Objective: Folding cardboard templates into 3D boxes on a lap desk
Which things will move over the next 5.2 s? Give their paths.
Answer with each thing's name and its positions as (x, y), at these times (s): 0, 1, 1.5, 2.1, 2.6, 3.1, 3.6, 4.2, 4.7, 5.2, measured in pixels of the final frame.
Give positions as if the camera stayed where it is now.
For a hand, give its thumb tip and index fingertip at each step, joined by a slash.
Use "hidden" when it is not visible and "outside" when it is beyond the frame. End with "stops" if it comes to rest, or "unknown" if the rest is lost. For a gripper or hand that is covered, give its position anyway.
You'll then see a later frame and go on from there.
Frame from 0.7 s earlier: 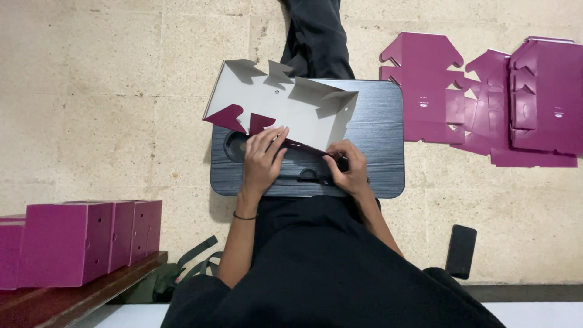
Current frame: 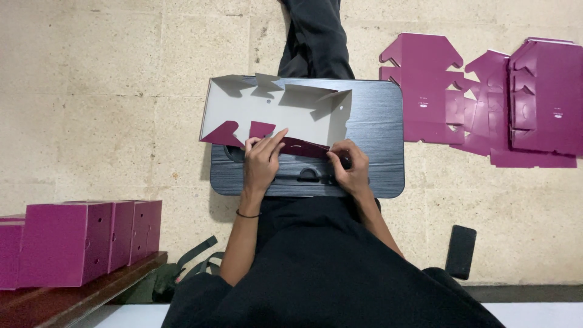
partly folded magenta and white cardboard box template: (276, 116) (278, 123) (281, 124) (282, 129) (280, 129) (281, 129) (282, 138) (277, 138) stops
left hand: (284, 143)/(289, 131) (299, 149)/(299, 128) (303, 149)/(303, 132) (316, 152)/(319, 141) (308, 186)/(309, 175) (321, 156)/(325, 133) (329, 180)/(336, 111) (306, 99)/(309, 82) (325, 123)/(316, 99) (318, 137)/(322, 114)
right hand: (328, 151)/(331, 151) (334, 149)/(331, 149) (334, 148)/(332, 148) (338, 148)/(340, 147) (354, 150)/(348, 155) (350, 165)/(365, 136) (352, 171)/(356, 138) (330, 191)/(313, 160) (321, 186)/(315, 157) (317, 147)/(325, 119)

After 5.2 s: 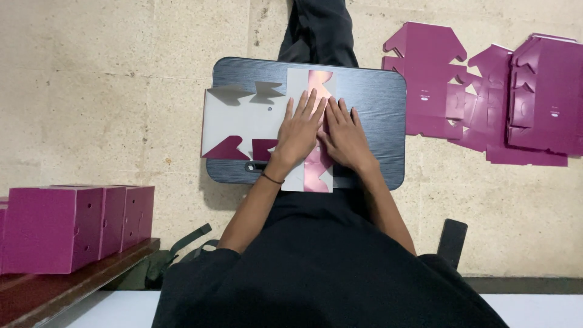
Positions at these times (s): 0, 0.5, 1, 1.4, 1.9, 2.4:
left hand: (320, 124)/(324, 100) (312, 139)/(318, 115) (313, 139)/(319, 115) (313, 138)/(318, 116) (313, 139)/(317, 115) (313, 148)/(314, 117)
right hand: (318, 134)/(327, 105) (333, 118)/(335, 106) (335, 107)/(346, 108) (337, 107)/(346, 109) (335, 118)/(344, 119) (334, 144)/(342, 147)

